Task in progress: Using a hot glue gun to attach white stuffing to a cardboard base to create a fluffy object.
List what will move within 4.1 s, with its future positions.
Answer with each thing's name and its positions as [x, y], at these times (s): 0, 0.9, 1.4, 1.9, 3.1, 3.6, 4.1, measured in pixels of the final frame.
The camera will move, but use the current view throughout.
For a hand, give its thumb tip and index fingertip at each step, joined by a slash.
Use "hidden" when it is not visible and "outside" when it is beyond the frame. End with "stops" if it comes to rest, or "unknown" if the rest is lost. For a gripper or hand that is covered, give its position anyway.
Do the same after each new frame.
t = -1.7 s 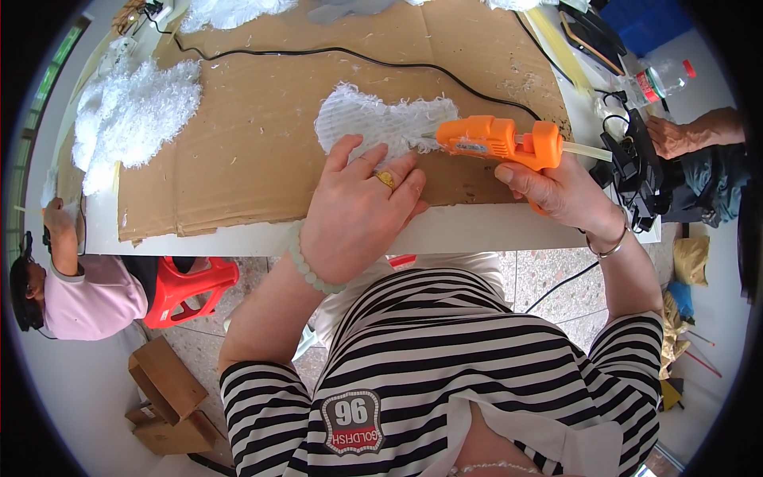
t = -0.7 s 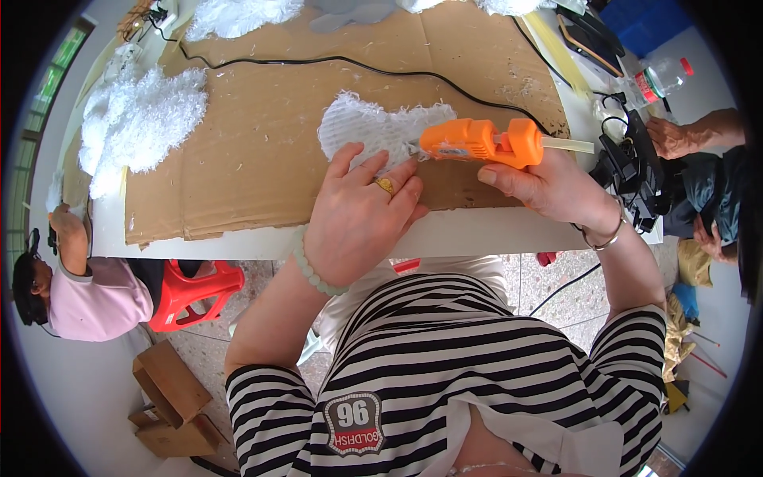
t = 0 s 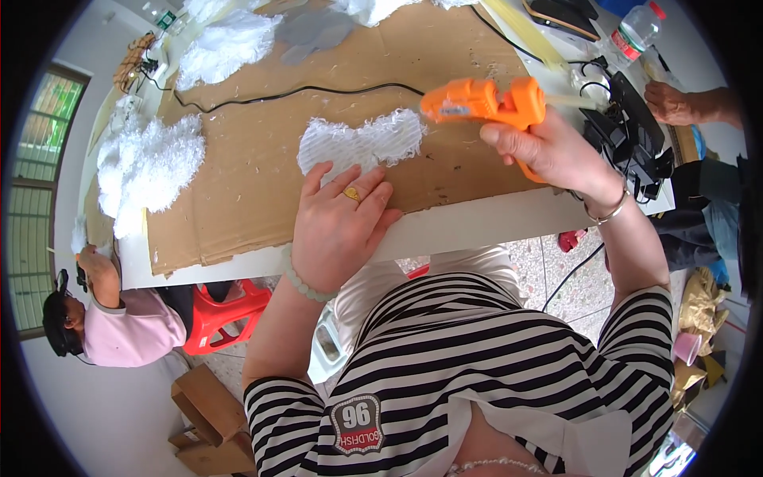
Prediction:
orange hot glue gun: [491, 104] [439, 45] [436, 51] [434, 58] [431, 52] [423, 63] [414, 65]
left hand: [390, 213]/[385, 188] [409, 167]/[413, 148] [392, 148]/[393, 146] [372, 147]/[370, 148] [390, 157]/[387, 147] [365, 141]/[363, 141] [340, 138]/[339, 141]
right hand: [484, 133]/[489, 133] [421, 40]/[410, 76] [420, 47]/[409, 86] [414, 59]/[408, 96] [414, 50]/[398, 79] [408, 67]/[393, 95] [397, 72]/[387, 101]

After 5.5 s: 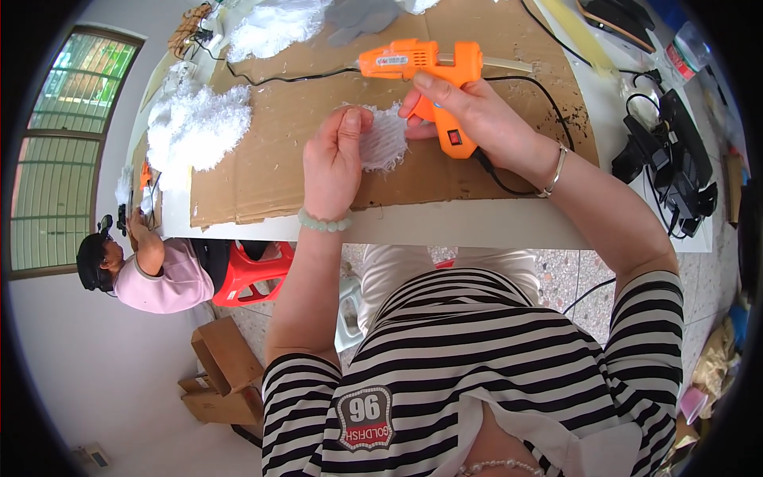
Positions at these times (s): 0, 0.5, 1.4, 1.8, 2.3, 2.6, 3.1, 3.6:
orange hot glue gun: [434, 68] [469, 28] [403, 98] [402, 100] [401, 111] [409, 116] [408, 116] [419, 62]
left hand: [352, 111]/[365, 119] [264, 149]/[282, 149] [342, 118]/[342, 118] [341, 116]/[341, 116] [339, 120]/[339, 119] [335, 119]/[337, 121] [337, 118]/[339, 121] [319, 122]/[319, 116]
right hand: [420, 76]/[403, 97] [461, 35]/[436, 64] [394, 124]/[405, 121] [396, 127]/[411, 127] [396, 139]/[413, 137] [406, 148]/[424, 145] [404, 148]/[424, 143] [415, 63]/[412, 108]

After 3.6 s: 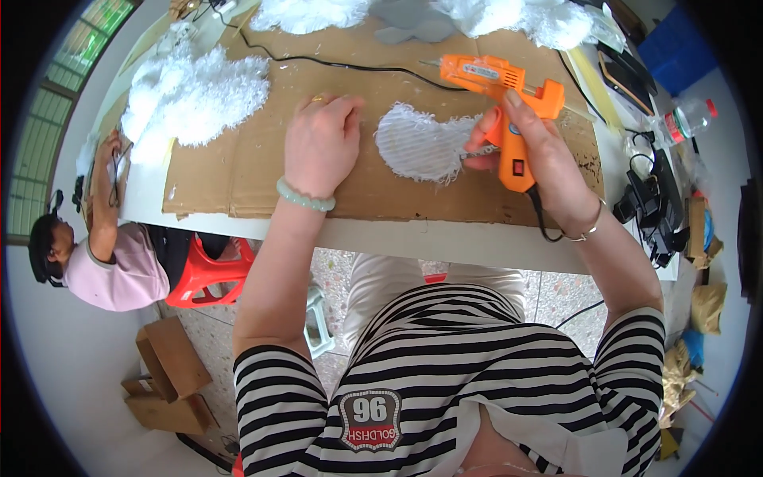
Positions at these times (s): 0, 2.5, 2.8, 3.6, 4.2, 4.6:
orange hot glue gun: [510, 89] [467, 138] [466, 143] [502, 143] [547, 120] [552, 120]
white fluffy fabric piece: [433, 144] [427, 152] [427, 153] [436, 145] [470, 143] [462, 140]
left hand: [358, 114]/[359, 108] [380, 151]/[379, 148] [381, 149]/[379, 147] [387, 145]/[385, 147] [364, 139]/[362, 134] [404, 155]/[406, 153]
right hand: [510, 90]/[485, 128] [462, 161]/[460, 165] [461, 170]/[465, 171] [495, 168]/[493, 171] [550, 122]/[528, 163] [560, 120]/[534, 164]

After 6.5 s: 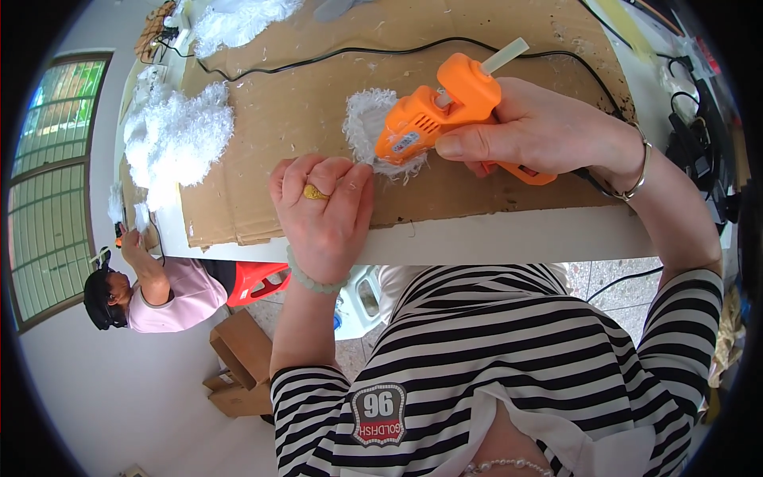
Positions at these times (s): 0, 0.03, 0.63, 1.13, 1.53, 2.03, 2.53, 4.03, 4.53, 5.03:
orange hot glue gun: [444, 114] [443, 114] [454, 122] [485, 120] [501, 114] [504, 106] [500, 115] [509, 107] [504, 112] [534, 41]
white fluffy fabric piece: [387, 126] [387, 126] [391, 125] [400, 124] [404, 120] [401, 120] [400, 116] [404, 111] [404, 110] [413, 115]
left hand: [363, 179]/[365, 171] [362, 178]/[365, 170] [365, 176]/[367, 169] [366, 164]/[366, 160] [364, 157]/[366, 154] [389, 166]/[385, 150] [386, 156]/[386, 153] [384, 146]/[389, 129] [382, 139]/[385, 127] [396, 142]/[385, 124]
right hand: [439, 152]/[468, 159] [437, 151]/[473, 161] [455, 156]/[482, 159] [483, 153]/[501, 154] [499, 144]/[513, 144] [505, 143]/[505, 130] [501, 160]/[507, 137] [512, 152]/[521, 128] [507, 159]/[514, 135] [525, 50]/[517, 98]

